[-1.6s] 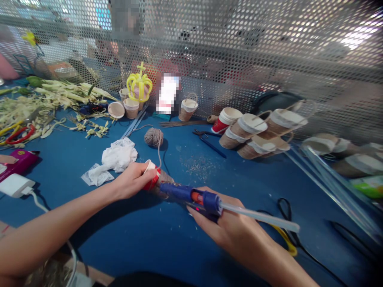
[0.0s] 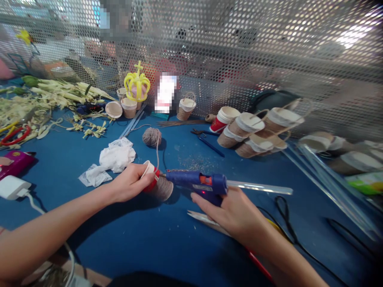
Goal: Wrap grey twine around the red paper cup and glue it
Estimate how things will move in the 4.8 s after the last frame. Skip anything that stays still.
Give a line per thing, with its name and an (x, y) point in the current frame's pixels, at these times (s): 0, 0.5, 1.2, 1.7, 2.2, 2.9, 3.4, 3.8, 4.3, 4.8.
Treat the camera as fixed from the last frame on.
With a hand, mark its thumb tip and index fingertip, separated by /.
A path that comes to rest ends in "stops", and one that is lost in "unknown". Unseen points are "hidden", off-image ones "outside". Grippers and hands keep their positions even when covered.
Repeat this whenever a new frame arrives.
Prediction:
blue hot glue gun: (200, 182) (193, 193) (188, 200) (195, 187) (196, 182) (197, 174) (200, 176) (206, 173) (214, 156) (210, 157)
left hand: (154, 172)/(145, 185) (155, 169)/(154, 183) (156, 167)/(153, 181) (156, 169)/(150, 184) (154, 172)/(148, 185) (153, 177)/(146, 189) stops
right hand: (193, 192)/(192, 195) (192, 199)/(191, 202) (190, 206)/(187, 209) (194, 196)/(193, 200) unknown

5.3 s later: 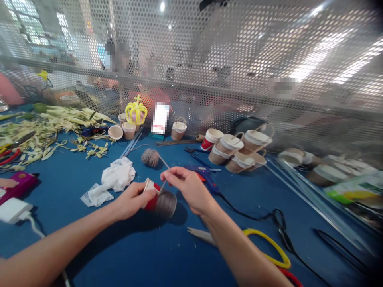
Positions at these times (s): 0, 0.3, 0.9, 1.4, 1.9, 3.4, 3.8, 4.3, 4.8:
red paper cup wrapped in grey twine: (160, 200) (159, 201) (161, 209) (161, 209) (163, 210) (154, 184) (154, 184) (165, 181) (191, 179)
left hand: (156, 191)/(152, 201) (157, 190)/(156, 191) (158, 199)/(160, 200) (159, 201)/(160, 203) (159, 204)/(162, 205) (154, 189)/(156, 179) (153, 190)/(155, 180) (148, 181)/(146, 182) (153, 171)/(144, 159)
right hand: (164, 173)/(161, 178) (169, 169)/(168, 172) (166, 171)/(166, 175) (167, 172)/(167, 178) (164, 175)/(165, 184) (162, 181)/(161, 173) (162, 182)/(161, 173) (174, 178)/(172, 170) (209, 176)/(198, 166)

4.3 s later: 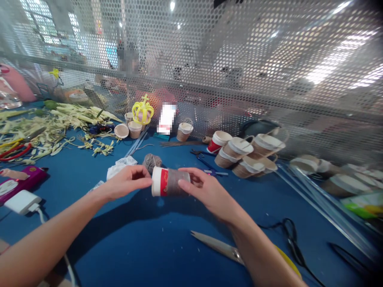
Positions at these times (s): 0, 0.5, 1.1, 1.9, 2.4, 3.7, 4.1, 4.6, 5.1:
red paper cup wrapped in grey twine: (171, 183) (198, 182) (219, 179) (179, 187) (164, 196) (161, 201) (161, 207) stops
blue hot glue gun: (209, 173) (209, 173) (209, 173) (209, 173) (209, 173) (206, 176) (221, 185) (207, 224) (202, 233)
ball of grey twine: (152, 163) (154, 162) (158, 153) (157, 141) stops
left hand: (153, 181)/(151, 182) (157, 171)/(149, 159) (158, 163)/(163, 147) (161, 167)/(158, 182) (168, 200)/(167, 195) (159, 194)/(149, 205) (158, 192)/(159, 202) (160, 195)/(162, 209) (163, 196)/(168, 212)
right hand: (180, 179)/(178, 171) (218, 180)/(205, 169) (248, 179)/(227, 164) (188, 197)/(189, 178) (173, 211)/(172, 193) (209, 182)/(211, 180) (209, 196)/(211, 203) (193, 233)/(197, 239) (195, 240)/(195, 243)

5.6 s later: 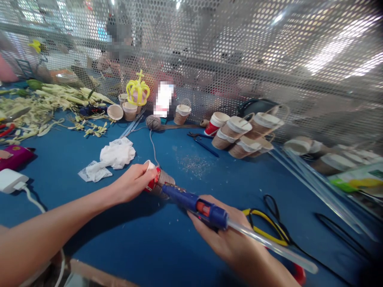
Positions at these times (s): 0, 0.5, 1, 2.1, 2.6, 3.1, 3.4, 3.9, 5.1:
blue hot glue gun: (197, 206) (196, 207) (202, 198) (208, 189) (208, 193) (199, 206) (194, 214) (189, 219) (209, 186)
left hand: (160, 170)/(162, 185) (161, 170)/(164, 187) (160, 172)/(156, 189) (157, 179)/(154, 192) (159, 177)/(157, 192) (160, 175)/(162, 192) (160, 175)/(164, 191) (158, 172)/(154, 186) (157, 181)/(153, 194)
right hand: (193, 211)/(192, 215) (194, 212)/(194, 216) (197, 204)/(198, 211) (197, 200)/(209, 220) (196, 204)/(204, 218) unknown

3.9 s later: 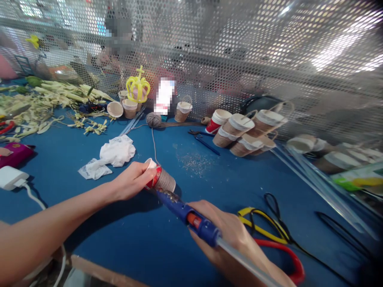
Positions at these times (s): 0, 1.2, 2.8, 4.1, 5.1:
red paper cup wrapped in grey twine: (160, 178) (162, 185) (160, 182) (165, 189) (165, 188)
blue hot glue gun: (189, 217) (211, 184) (208, 200) (208, 161) (208, 161)
left hand: (158, 170)/(154, 184) (157, 178)/(153, 192) (159, 174)/(165, 188) (159, 179)/(151, 192) (161, 178)/(163, 181)
right hand: (196, 219)/(186, 214) (196, 194)/(214, 221) (193, 208)/(196, 213) (160, 159)/(159, 159) (174, 149)/(174, 151)

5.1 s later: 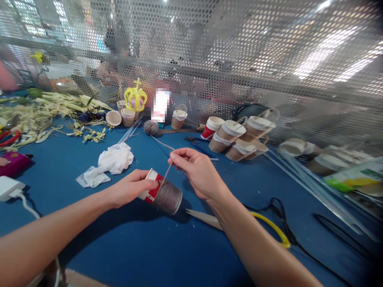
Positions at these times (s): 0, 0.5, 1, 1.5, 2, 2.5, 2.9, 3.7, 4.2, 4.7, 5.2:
red paper cup wrapped in grey twine: (163, 194) (165, 193) (165, 191) (165, 190) (161, 181) (157, 173) (161, 176) (163, 184) (161, 187) stops
left hand: (159, 184)/(161, 187) (160, 187)/(162, 190) (161, 187)/(163, 193) (159, 189)/(159, 195) (154, 174)/(158, 179) (157, 180)/(156, 169) (160, 188)/(162, 177) (161, 190)/(164, 181) (161, 177)/(164, 183) (156, 175)/(162, 182) (158, 183)/(158, 194)
right hand: (170, 154)/(171, 156) (168, 158)/(169, 161) (165, 161)/(166, 164) (161, 167)/(163, 168) (169, 158)/(167, 160) (161, 171)/(161, 165) (165, 185)/(166, 165) (164, 199)/(171, 178) (161, 203)/(167, 179) (160, 204)/(166, 181) (203, 171)/(204, 171)

